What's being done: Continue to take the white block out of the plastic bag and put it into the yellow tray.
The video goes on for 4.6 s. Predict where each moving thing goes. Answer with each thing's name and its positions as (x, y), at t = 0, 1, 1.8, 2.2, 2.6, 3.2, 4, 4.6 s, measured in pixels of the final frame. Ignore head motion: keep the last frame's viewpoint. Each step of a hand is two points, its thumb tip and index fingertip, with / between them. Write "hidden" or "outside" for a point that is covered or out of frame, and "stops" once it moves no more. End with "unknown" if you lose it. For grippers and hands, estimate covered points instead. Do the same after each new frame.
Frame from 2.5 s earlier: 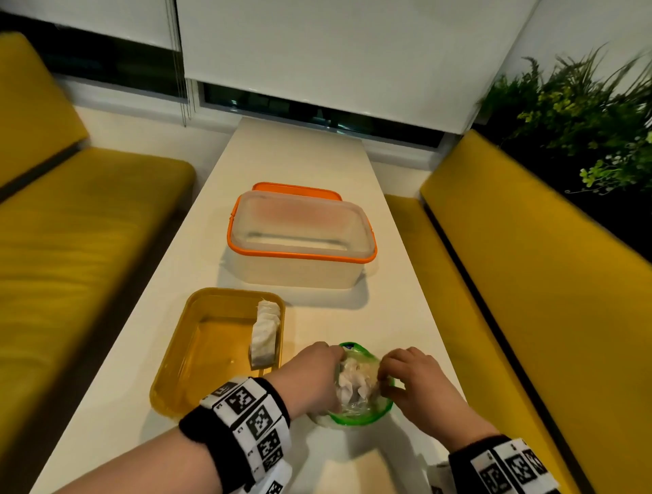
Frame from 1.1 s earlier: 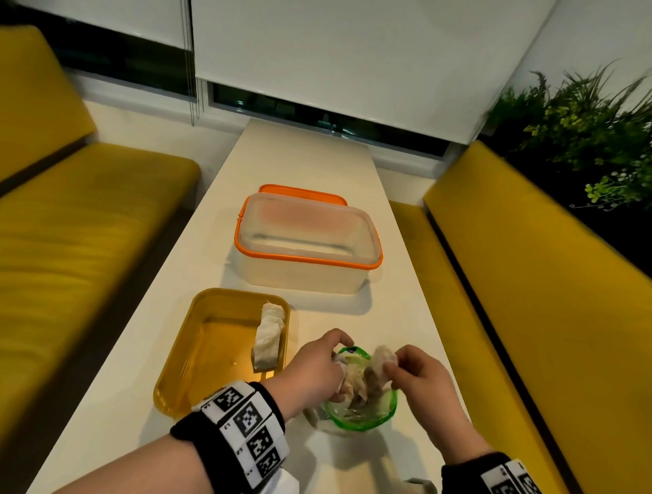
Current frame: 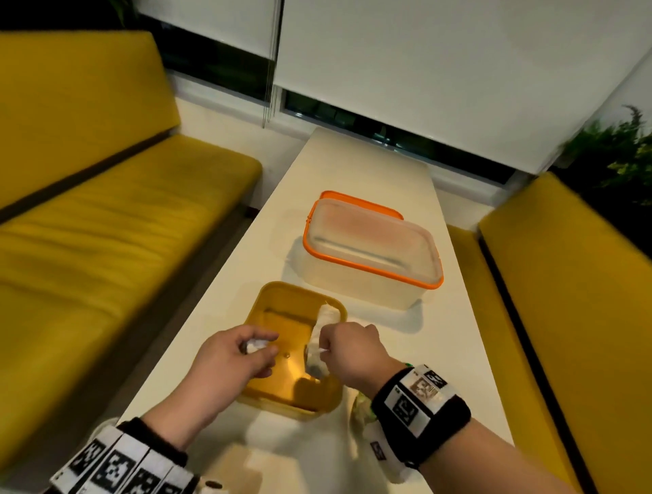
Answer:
white block: (257, 346) (296, 360) (300, 357) (299, 352) (312, 363) hidden hidden hidden
left hand: (276, 345)/(282, 334) (292, 351)/(304, 333) (294, 351)/(302, 332) (283, 357)/(284, 343) (272, 361)/(273, 341) (271, 364)/(274, 350) (374, 400)/(380, 388) (389, 386)/(396, 377)
right hand: (320, 352)/(320, 344) (301, 361)/(304, 356) (304, 351)/(303, 355) (310, 335)/(308, 339) (310, 359)/(311, 354) (312, 357)/(311, 348) (418, 404)/(433, 424) (454, 393)/(451, 396)

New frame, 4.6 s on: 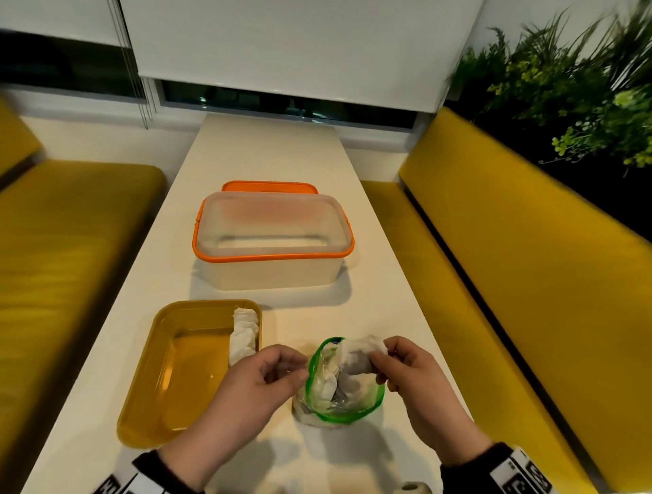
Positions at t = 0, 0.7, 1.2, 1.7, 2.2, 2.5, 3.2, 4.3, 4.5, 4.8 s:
white block: (361, 354) (314, 355) (300, 339) (233, 377) (209, 378) (223, 397) (220, 406) (220, 406) (220, 406) hidden
white block: hidden hidden (259, 353) (235, 358) (211, 363) (197, 367) (189, 376) (191, 366) (199, 374) (229, 397)
left hand: (305, 376)/(309, 365) (304, 364)/(304, 351) (251, 360)/(248, 331) (239, 372)/(242, 373) (218, 373)/(210, 378) (189, 372)/(194, 368) (171, 371)/(172, 362) (162, 366)/(171, 364) (145, 368)/(159, 364) (147, 371)/(157, 368)
right hand: (372, 357)/(369, 361) (330, 353)/(327, 365) (327, 333)/(308, 340) (246, 370)/(248, 362) (216, 354)/(211, 355) (226, 370)/(225, 371) (222, 344)/(220, 336) (215, 356)/(210, 354) (221, 345)/(210, 343) (227, 382)/(227, 369)

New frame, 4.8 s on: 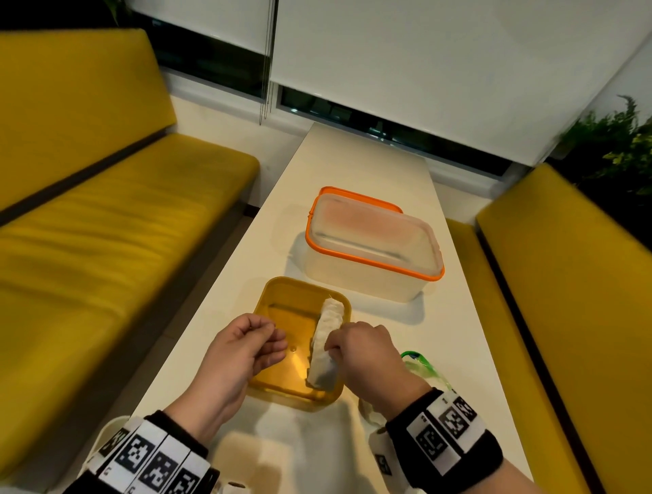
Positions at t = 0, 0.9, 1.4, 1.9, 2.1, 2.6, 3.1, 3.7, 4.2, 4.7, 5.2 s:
white block: (323, 370) (326, 382) hidden hidden hidden hidden hidden hidden hidden hidden hidden
white block: hidden hidden hidden hidden (436, 382) (464, 380) (451, 343) (375, 324) (332, 351) (317, 378) (319, 384)
white block: hidden hidden hidden hidden hidden hidden hidden (345, 324) (294, 317) (287, 327) (308, 329)
left hand: (271, 324)/(278, 324) (289, 332)/(296, 334) (364, 375)/(371, 371) (411, 402)/(418, 382) (406, 402)/(414, 381) (408, 403)/(413, 382) (436, 346)/(433, 330) (360, 332)/(350, 327) (293, 315)/(296, 314) (286, 326)/(287, 324) (310, 339)/(310, 334)
right hand: (325, 356)/(323, 346) (344, 359)/(346, 360) (432, 386)/(445, 397) (434, 379)/(436, 387) (435, 378)/(438, 385) (460, 384)/(456, 381) (437, 348)/(435, 340) (382, 319)/(380, 320) (342, 337)/(337, 340) (316, 369)/(324, 357) (315, 328)/(314, 318)

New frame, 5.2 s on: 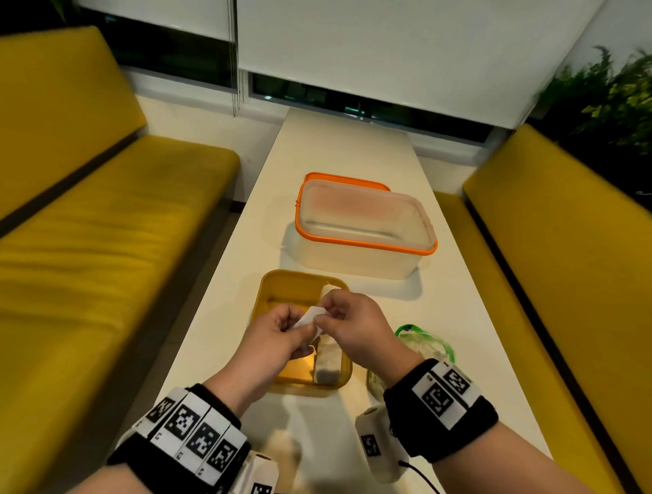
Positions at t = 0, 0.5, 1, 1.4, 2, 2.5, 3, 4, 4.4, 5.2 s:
white block: (309, 319) (322, 368) (325, 370) (327, 372) (327, 372) (327, 372) hidden hidden hidden hidden
white block: hidden hidden hidden hidden hidden (439, 353) (424, 354) (377, 350) (371, 331) (280, 318)
white block: hidden hidden hidden hidden hidden hidden hidden hidden (400, 341) (321, 369)
left hand: (312, 328)/(312, 323) (295, 336)/(295, 325) (302, 337)/(303, 328) (325, 338)/(326, 330) (327, 359)/(333, 354) (345, 333)/(346, 322) (360, 343)/(359, 334) (379, 359)/(375, 355) (381, 336)/(385, 327) (289, 326)/(288, 315)
right hand: (316, 316)/(314, 307) (330, 355)/(331, 341) (326, 345)/(327, 334) (435, 346)/(448, 350) (442, 350)/(439, 358) (449, 338)/(450, 346) (426, 341)/(431, 346) (425, 354)/(434, 369) (410, 347)/(412, 329) (332, 359)/(329, 359)

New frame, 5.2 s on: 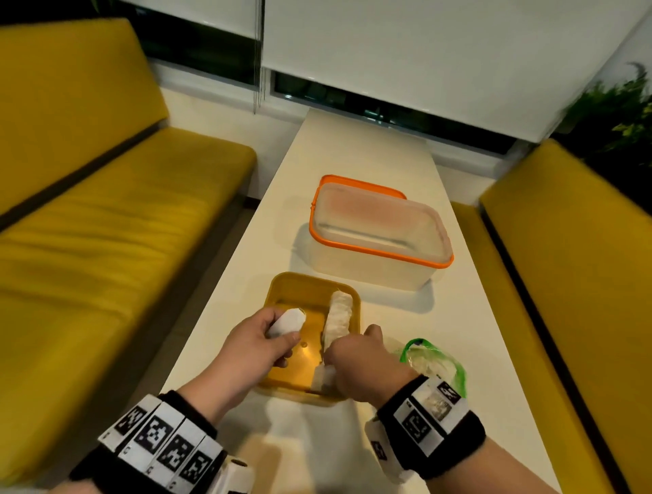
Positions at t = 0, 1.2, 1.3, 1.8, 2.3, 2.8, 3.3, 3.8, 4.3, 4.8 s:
white block: (288, 323) (311, 328) (314, 325) (317, 299) (311, 297) (315, 296) stops
left hand: (297, 332)/(297, 321) (315, 339)/(319, 334) (317, 336)/(317, 329) (299, 359)/(298, 349) (295, 359)/(293, 349) (293, 358)/(292, 347) (294, 357)/(292, 347) (341, 360)/(341, 350) (408, 384)/(414, 372) (417, 398)/(423, 378)
right hand: (337, 369)/(335, 368) (307, 325)/(308, 325) (322, 311)/(317, 314) (325, 281)/(316, 282) (318, 280)/(311, 284) (326, 276)/(312, 279) (330, 249)/(314, 262) (438, 378)/(431, 361) (423, 373)/(416, 364) (424, 367)/(433, 382)

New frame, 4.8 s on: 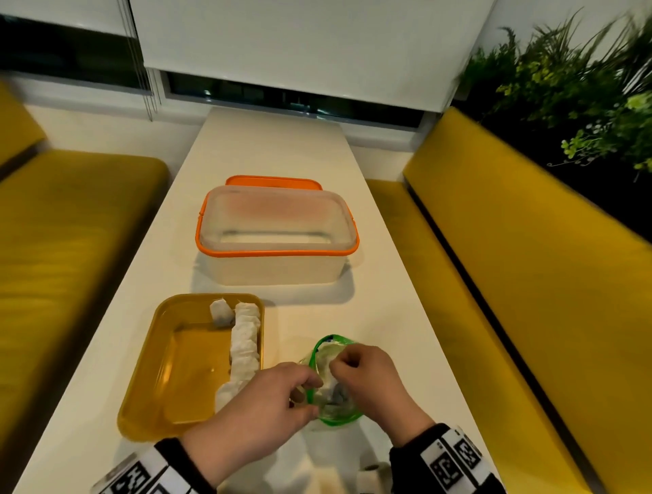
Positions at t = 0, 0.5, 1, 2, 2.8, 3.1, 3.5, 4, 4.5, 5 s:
white block: hidden (341, 362) (325, 335) (217, 358) (213, 320) (208, 326) (201, 328) (186, 325) (165, 322) hidden
bunch of white blocks: hidden (339, 387) (322, 350) (181, 384) (103, 402) (105, 405) (106, 406) (117, 383) (131, 366) (112, 358)
white block: hidden hidden hidden hidden hidden hidden hidden hidden (155, 351) (163, 328)
left hand: (323, 404)/(328, 380) (326, 402)/(328, 381) (305, 309)/(338, 318) (191, 362)/(217, 340) (111, 385)/(125, 369) (113, 389)/(125, 375) (115, 389)/(127, 376) (132, 370)/(134, 356) (137, 359)/(147, 340) (120, 356)/(112, 348)
right hand: (334, 365)/(343, 379) (362, 359)/(360, 366) (344, 330)/(349, 340) (235, 354)/(232, 366) (223, 296)/(216, 306) (224, 301)/(216, 309) (229, 303)/(216, 306) (116, 359)/(137, 350) (169, 352)/(179, 350) (183, 310)/(169, 314)

